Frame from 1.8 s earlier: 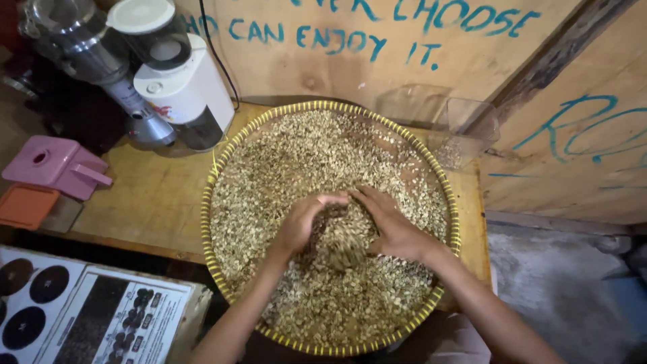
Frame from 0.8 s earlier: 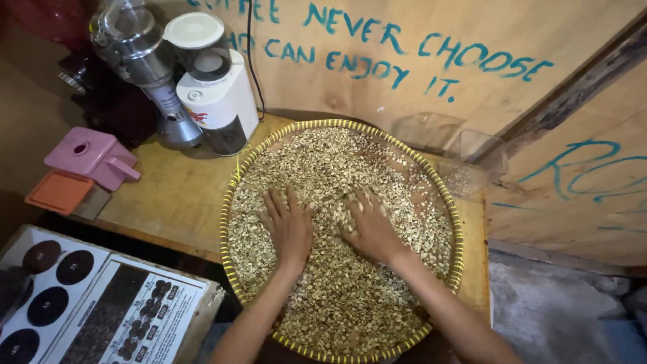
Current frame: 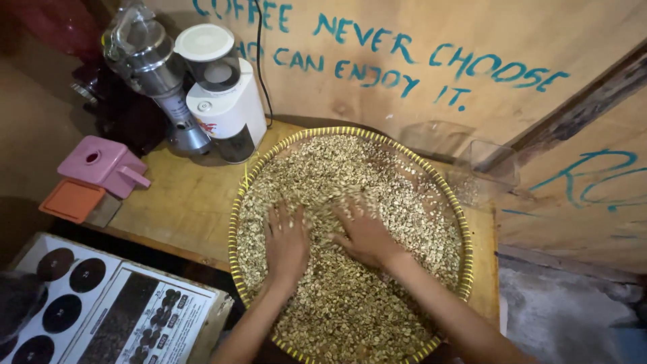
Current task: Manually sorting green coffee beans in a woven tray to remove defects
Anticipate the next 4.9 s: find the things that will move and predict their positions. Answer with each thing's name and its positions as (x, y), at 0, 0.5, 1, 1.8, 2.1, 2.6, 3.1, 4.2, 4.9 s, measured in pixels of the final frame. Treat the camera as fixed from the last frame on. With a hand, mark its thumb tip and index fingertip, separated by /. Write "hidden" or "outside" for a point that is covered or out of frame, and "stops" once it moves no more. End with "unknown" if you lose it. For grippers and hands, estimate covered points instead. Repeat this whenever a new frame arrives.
pile of green coffee beans: (348, 249) (347, 239) (348, 235) (350, 239) stops
left hand: (306, 226)/(301, 208) (349, 252)/(324, 215) (322, 229)/(322, 202) (322, 223)/(341, 226) (316, 232)/(323, 222) (336, 221)/(324, 197) (357, 217)/(343, 188) (346, 280)/(331, 231) (325, 353)/(316, 261)
right hand: (324, 235)/(326, 206) (363, 281)/(345, 260) (374, 242)/(367, 231) (342, 207)/(344, 211) (373, 231)/(363, 220) (327, 227)/(325, 195) (359, 273)/(361, 229) (369, 293)/(371, 247) (381, 354)/(397, 258)

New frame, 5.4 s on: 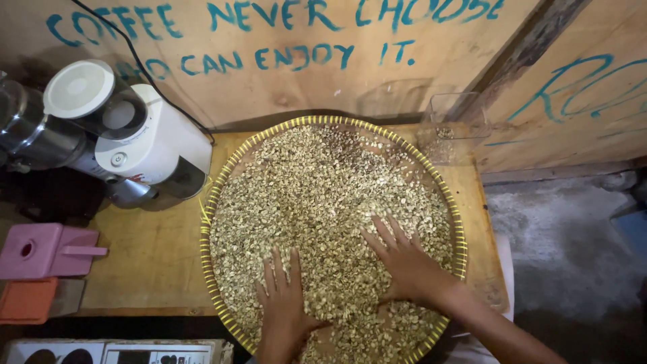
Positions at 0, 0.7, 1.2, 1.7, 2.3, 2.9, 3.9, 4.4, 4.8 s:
pile of green coffee beans: (332, 242) (335, 249) (335, 249) (332, 253) (331, 256) (332, 261) (327, 260) stops
left hand: (335, 325)/(290, 249) (305, 265)/(319, 236) (293, 242)/(279, 224) (329, 265)/(315, 232) (318, 219)/(305, 195) (288, 247)/(279, 220) (307, 264)/(294, 230) (309, 268)/(309, 246) (309, 268)/(307, 247)
right hand: (377, 308)/(362, 228) (351, 245)/(330, 215) (315, 282)/(303, 231) (335, 258)/(321, 212) (328, 248)/(336, 203) (327, 313)/(315, 287) (361, 250)/(350, 242) (334, 260)/(327, 253) (330, 260)/(324, 254)

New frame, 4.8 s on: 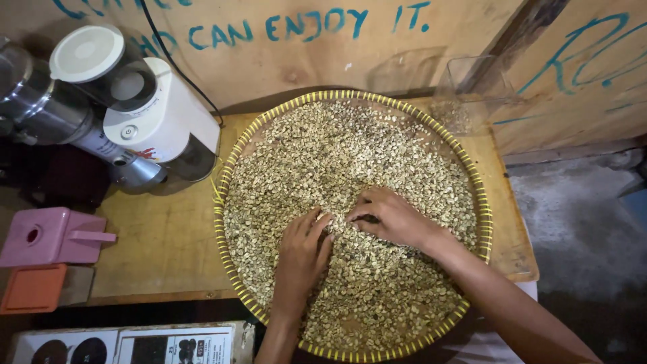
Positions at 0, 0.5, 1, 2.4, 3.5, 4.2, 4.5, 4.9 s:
right hand: (354, 227)/(347, 222) (359, 218)/(356, 213) (374, 210)/(361, 208) (362, 193)/(350, 182) (375, 184)/(366, 174) (360, 209)/(358, 205) (360, 202)/(358, 200) (362, 195)/(361, 192)

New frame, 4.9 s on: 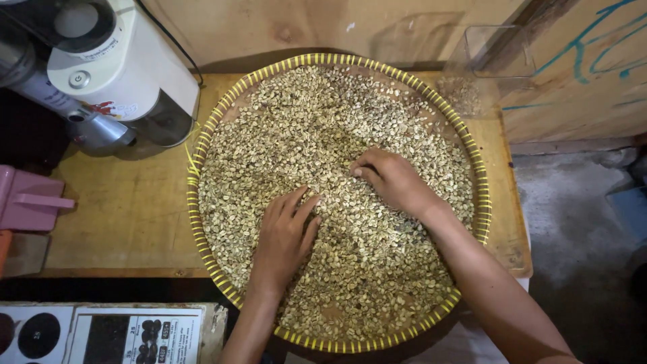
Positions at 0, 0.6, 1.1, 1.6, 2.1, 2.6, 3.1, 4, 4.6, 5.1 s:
left hand: (318, 221)/(317, 200) (319, 219)/(318, 198) (318, 220)/(319, 200) (317, 220)/(318, 200) (317, 221)/(318, 200) (318, 221)/(317, 201) (319, 221)/(319, 198) (319, 223)/(320, 202) (315, 214)/(315, 201) (336, 242)/(322, 200)
right hand: (355, 176)/(355, 173) (357, 175)/(347, 174) (369, 165)/(360, 157) (339, 177)/(336, 171) (337, 186)/(337, 176) (345, 170)/(340, 169) (351, 174)/(341, 166) (358, 156)/(342, 153) (378, 126)/(367, 120) (344, 157)/(347, 175)

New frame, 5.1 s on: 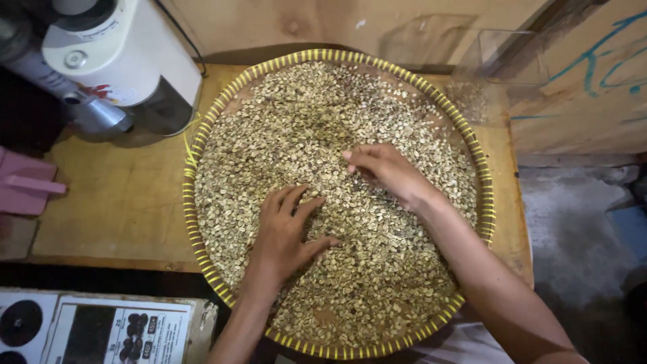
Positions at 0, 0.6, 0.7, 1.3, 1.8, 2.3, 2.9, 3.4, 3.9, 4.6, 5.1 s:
left hand: (335, 244)/(322, 199) (294, 205)/(292, 196) (293, 205)/(291, 195) (288, 205)/(286, 201) (298, 211)/(294, 205) (299, 213)/(290, 203) (288, 209)/(282, 204) (285, 205)/(282, 203) (291, 206)/(289, 202) stops
right hand: (349, 156)/(351, 175) (334, 223)/(329, 208) (342, 189)/(341, 180) (317, 208)/(313, 199) (334, 212)/(319, 205) (330, 221)/(322, 217) (314, 236)/(309, 232) (321, 235)/(310, 224) (357, 167)/(354, 171) (347, 177)/(341, 185) (351, 165)/(346, 171)

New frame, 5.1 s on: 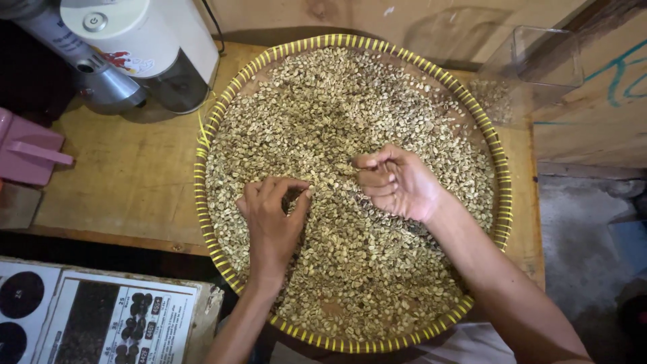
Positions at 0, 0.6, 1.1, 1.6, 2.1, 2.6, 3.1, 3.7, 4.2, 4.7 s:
left hand: (308, 196)/(305, 193) (313, 196)/(311, 189) (299, 194)/(302, 188) (311, 203)/(311, 195) (313, 206)/(311, 198) (315, 204)/(320, 199) (297, 202)/(307, 195) (297, 205)/(308, 195) (307, 207)/(315, 203) (299, 202)/(308, 195)
right hand: (371, 157)/(366, 163) (368, 150)/(346, 152) (343, 218)/(326, 199) (351, 187)/(342, 183) (358, 185)/(346, 181) (358, 191)/(344, 182) (357, 194)/(344, 194) (368, 180)/(354, 173) (361, 192)/(346, 187) (348, 193)/(332, 186)

